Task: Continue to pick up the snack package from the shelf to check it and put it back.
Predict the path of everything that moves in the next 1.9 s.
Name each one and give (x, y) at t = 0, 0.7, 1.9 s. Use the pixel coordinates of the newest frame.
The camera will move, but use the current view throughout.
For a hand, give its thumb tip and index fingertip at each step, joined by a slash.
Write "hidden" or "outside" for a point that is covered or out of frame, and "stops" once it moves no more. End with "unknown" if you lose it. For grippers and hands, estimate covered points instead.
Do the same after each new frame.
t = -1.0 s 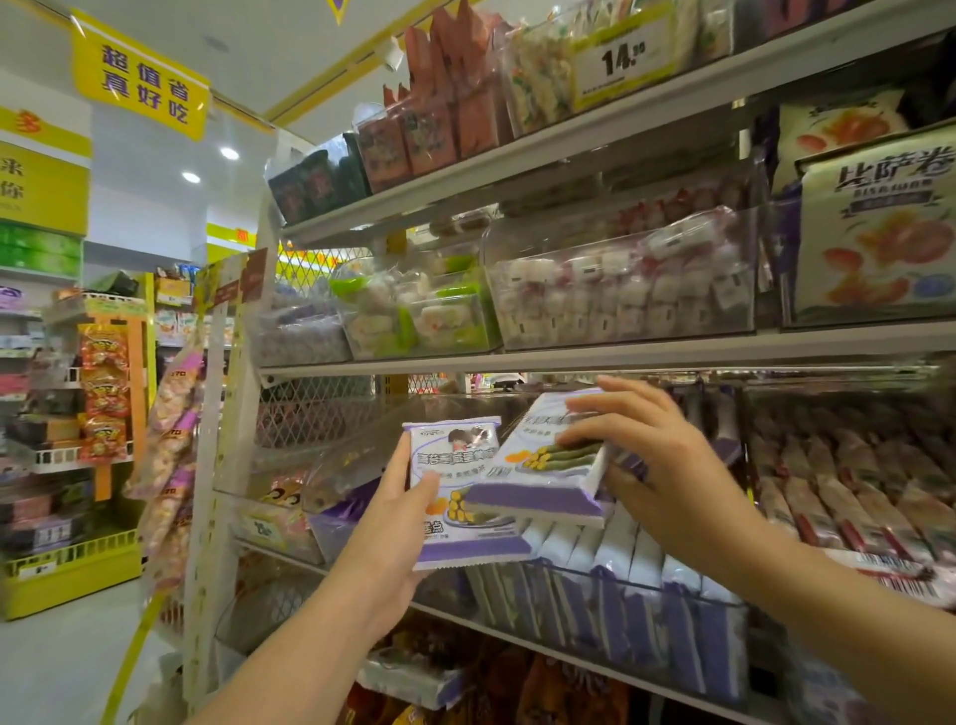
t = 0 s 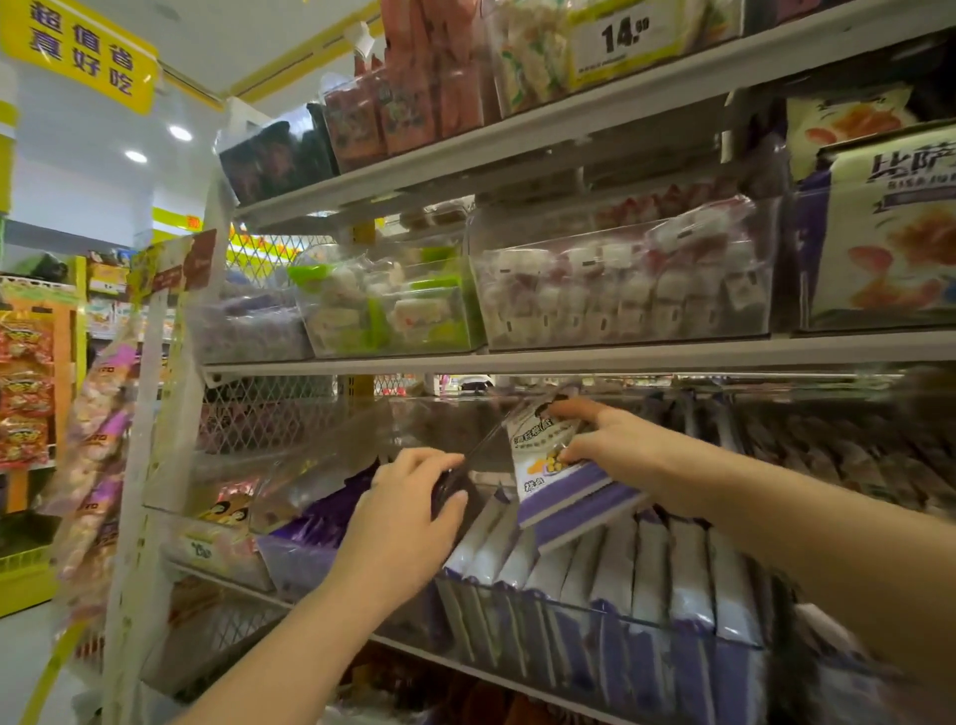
left hand: (463, 483)/(462, 446) (457, 500)/(476, 472) (456, 502)/(477, 471)
right hand: (555, 447)/(535, 402) (506, 447)/(516, 437) (492, 484)/(503, 497)

